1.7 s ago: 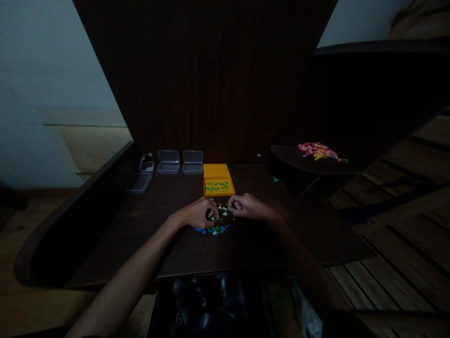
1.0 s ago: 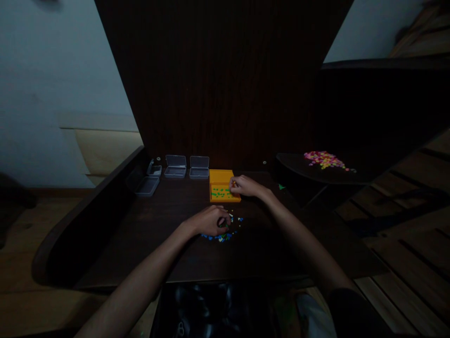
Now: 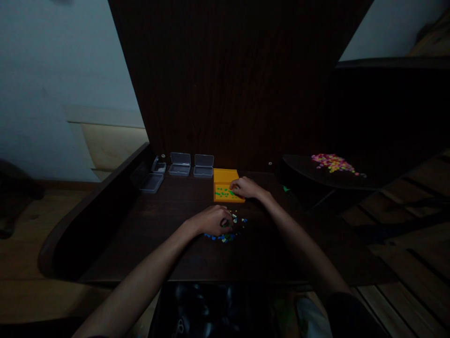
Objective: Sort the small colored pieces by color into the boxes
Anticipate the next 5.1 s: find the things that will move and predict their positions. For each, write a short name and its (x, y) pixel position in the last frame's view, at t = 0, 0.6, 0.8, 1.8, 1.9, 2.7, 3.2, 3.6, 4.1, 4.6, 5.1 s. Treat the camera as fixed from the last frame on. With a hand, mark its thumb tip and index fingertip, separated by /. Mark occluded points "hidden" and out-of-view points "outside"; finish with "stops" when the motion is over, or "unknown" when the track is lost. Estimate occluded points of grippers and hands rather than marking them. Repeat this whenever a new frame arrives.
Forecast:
small green piece: hidden hidden hidden hidden hidden (229, 226) (231, 226) (232, 227) (228, 190) (227, 191) hidden
left hand: (231, 230)/(232, 230) (232, 229)/(232, 229) (231, 229)/(232, 229) (232, 228)/(234, 227) (232, 229)/(235, 224) (231, 227)/(230, 226) (231, 230)/(234, 229) (233, 226)/(234, 228) (226, 189)/(226, 189) (226, 190)/(227, 190) (220, 193)/(224, 193)
right hand: (234, 190)/(230, 189) (235, 191)/(233, 192) (233, 190)/(232, 192) (234, 190)/(234, 190) (236, 189)/(235, 190) (248, 192)/(247, 196) (248, 193)/(246, 196) (247, 193)/(245, 196) (246, 195)/(244, 197) (245, 194)/(244, 196) (248, 190)/(246, 194)

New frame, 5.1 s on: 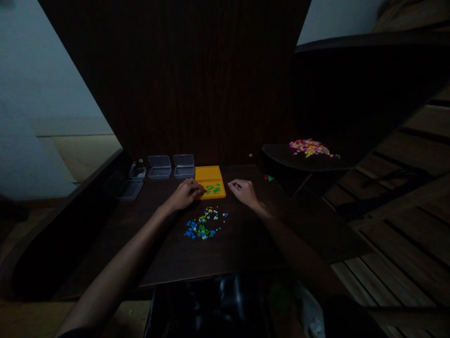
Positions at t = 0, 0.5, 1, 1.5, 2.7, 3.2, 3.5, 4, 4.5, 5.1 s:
small green piece: hidden hidden (205, 224) (210, 211) (216, 183) (215, 184) hidden hidden hidden hidden
small green piece: hidden hidden hidden hidden (201, 224) (198, 201) (194, 195) (194, 197) (223, 185) (223, 188)
left hand: (201, 191)/(205, 191) (201, 225)/(204, 225) (200, 229)/(202, 229) (200, 226)/(203, 227) (202, 224)/(204, 226) (197, 201)/(199, 203) (193, 196)/(195, 198) (196, 198)/(195, 200) (200, 209)/(200, 208) (195, 224)/(203, 219)
right hand: (229, 185)/(228, 189) (209, 223)/(206, 222) (207, 226)/(205, 226) (211, 213)/(212, 212) (218, 184)/(216, 183) (217, 186)/(215, 184) (213, 184)/(210, 182) (197, 200)/(192, 198) (222, 185)/(222, 185) (224, 188)/(222, 187)

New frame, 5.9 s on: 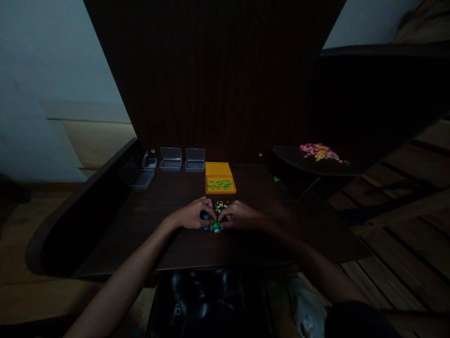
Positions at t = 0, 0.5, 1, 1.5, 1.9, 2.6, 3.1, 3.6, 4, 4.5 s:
small green piece: hidden (213, 221) (211, 217) (211, 191) (216, 189) (215, 187) (216, 188) hidden hidden hidden
left hand: (211, 224)/(217, 223) (213, 224)/(216, 224) (212, 218)/(212, 218) (209, 192)/(209, 193) (213, 189)/(216, 192) (212, 188)/(215, 191) (212, 189)/(216, 189) (214, 212)/(217, 212) (220, 219)/(217, 220) (217, 218)/(217, 221)
right hand: (223, 226)/(219, 224) (223, 226)/(218, 225) (223, 225)/(217, 224) (222, 227)/(218, 227) (222, 222)/(220, 225) (221, 218)/(218, 217) (222, 217)/(217, 215) (223, 218)/(219, 217) (226, 217)/(221, 218) (227, 217)/(223, 218)

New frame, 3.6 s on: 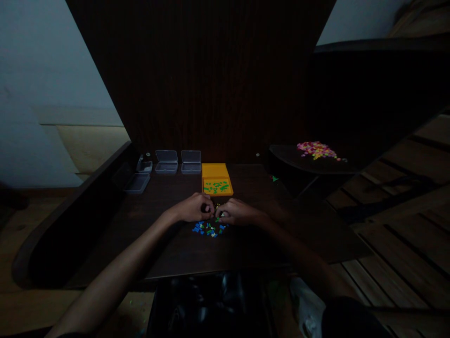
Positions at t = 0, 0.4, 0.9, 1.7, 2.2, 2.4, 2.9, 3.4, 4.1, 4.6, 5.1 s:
small green piece: hidden (221, 218) (221, 218) (220, 189) (220, 188) (219, 188) hidden hidden hidden hidden hidden
small green piece: hidden hidden (216, 219) (208, 190) (210, 186) (209, 187) hidden hidden hidden hidden hidden
small green piece: hidden hidden hidden hidden hidden hidden hidden hidden (221, 229) (219, 222) (225, 184)
left hand: (211, 215)/(214, 215) (217, 222)/(215, 223) (215, 221)/(215, 224) (204, 189)/(207, 191) (208, 185)/(210, 187) (207, 185)/(209, 188) (203, 200)/(207, 199) (206, 231)/(210, 230) (208, 234)/(208, 235) (205, 214)/(205, 215) (208, 191)/(209, 191)
right hand: (220, 221)/(216, 220) (224, 220)/(219, 221) (224, 220)/(221, 221) (222, 190)/(219, 191) (222, 190)/(218, 190) (222, 189)/(219, 189) (224, 217)/(221, 214) (223, 236)/(220, 233) (223, 234)/(221, 231) (221, 224)/(219, 226) (225, 184)/(224, 185)

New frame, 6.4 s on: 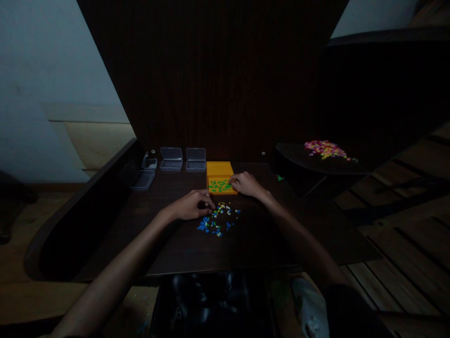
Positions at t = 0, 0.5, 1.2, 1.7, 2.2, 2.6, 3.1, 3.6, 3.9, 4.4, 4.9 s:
small green piece: hidden (215, 221) (216, 193) (213, 179) (212, 181) hidden hidden hidden hidden hidden hidden
small green piece: hidden hidden hidden (216, 218) (221, 202) (230, 191) (220, 179) (219, 179) (220, 179) hidden hidden
left hand: (211, 211)/(216, 210) (213, 224)/(218, 227) (211, 193)/(215, 195) (209, 177)/(211, 178) (210, 179)/(212, 179) (208, 176)/(210, 177) (206, 189)/(209, 190) (209, 193)/(212, 194) (210, 196)/(213, 197) (213, 210)/(216, 211) (211, 210)/(214, 212)
right hand: (233, 184)/(228, 184) (225, 224)/(223, 224) (222, 226)/(219, 227) (219, 221)/(218, 222) (222, 204)/(221, 204) (232, 191)/(230, 192) (221, 179)/(220, 178) (219, 179)/(218, 179) (221, 177)/(220, 178) (219, 210)/(217, 211) (218, 216)/(216, 214)

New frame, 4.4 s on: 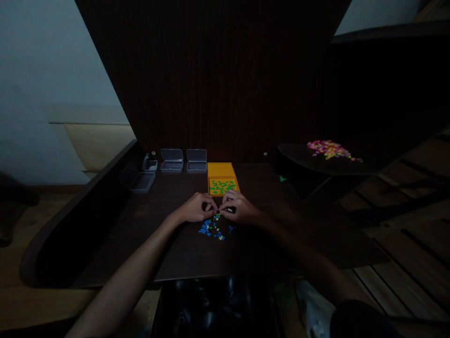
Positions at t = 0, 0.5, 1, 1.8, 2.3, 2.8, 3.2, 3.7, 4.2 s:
small green piece: hidden hidden hidden (222, 216) (220, 218) (223, 182) stops
left hand: (215, 212)/(218, 213) (213, 213)/(217, 214) (209, 219)/(213, 219) (211, 230)/(212, 228) (207, 225)/(211, 225) (206, 204)/(208, 203) (204, 197)/(207, 198) (204, 193)/(208, 191) (207, 189)/(210, 189)
right hand: (222, 213)/(220, 213) (220, 218)/(219, 217) (222, 218)/(220, 216) (225, 219)/(223, 218) (221, 218)/(220, 217) (225, 183)/(223, 183) (222, 182)/(220, 183) (224, 181)/(221, 179) (223, 181)/(222, 179)

